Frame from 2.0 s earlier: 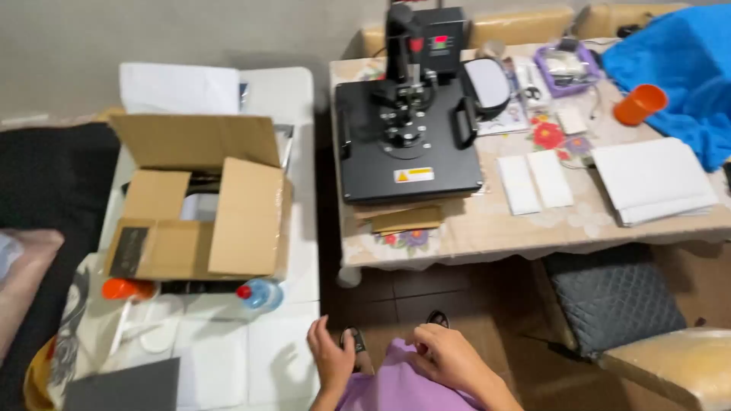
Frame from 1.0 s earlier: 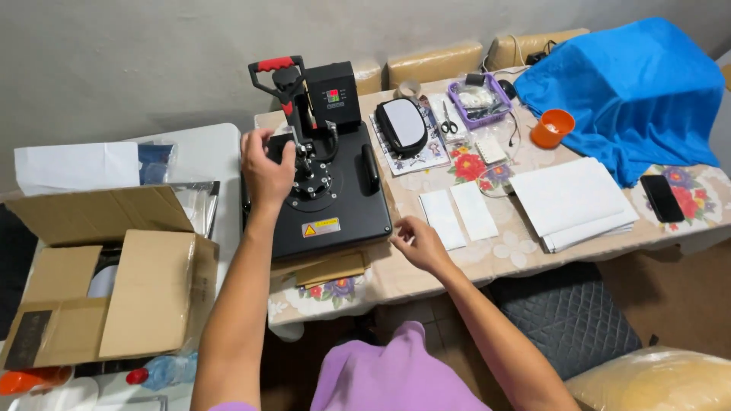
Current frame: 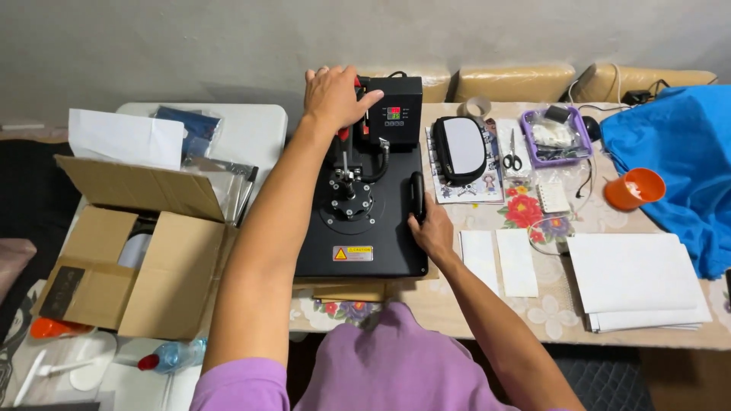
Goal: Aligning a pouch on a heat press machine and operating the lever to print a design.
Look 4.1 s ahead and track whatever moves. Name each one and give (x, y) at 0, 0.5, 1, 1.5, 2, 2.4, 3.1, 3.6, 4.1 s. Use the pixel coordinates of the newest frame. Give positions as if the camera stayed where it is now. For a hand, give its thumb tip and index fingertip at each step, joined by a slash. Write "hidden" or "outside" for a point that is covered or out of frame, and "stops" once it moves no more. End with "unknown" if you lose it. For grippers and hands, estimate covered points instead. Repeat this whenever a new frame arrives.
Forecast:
right hand: (411, 215)/(421, 195) (415, 212)/(424, 194) (412, 198)/(427, 177) (411, 191)/(427, 174) stops

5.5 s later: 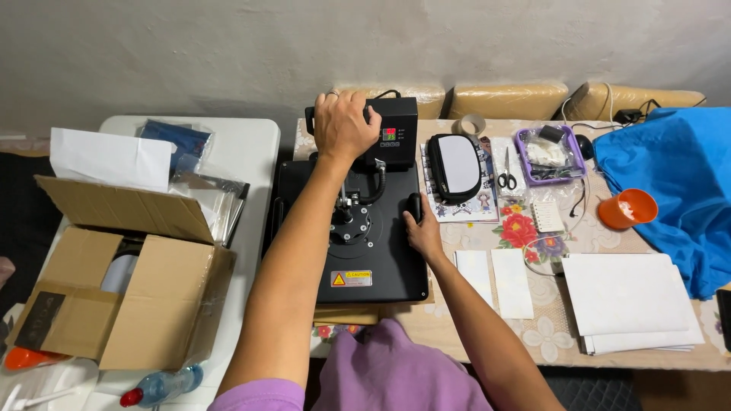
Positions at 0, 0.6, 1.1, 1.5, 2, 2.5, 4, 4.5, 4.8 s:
left hand: (371, 109)/(362, 112) (381, 221)/(363, 214) (381, 273)/(371, 287) (386, 293)/(364, 302) (390, 286)/(365, 296) (388, 288)/(366, 299) stops

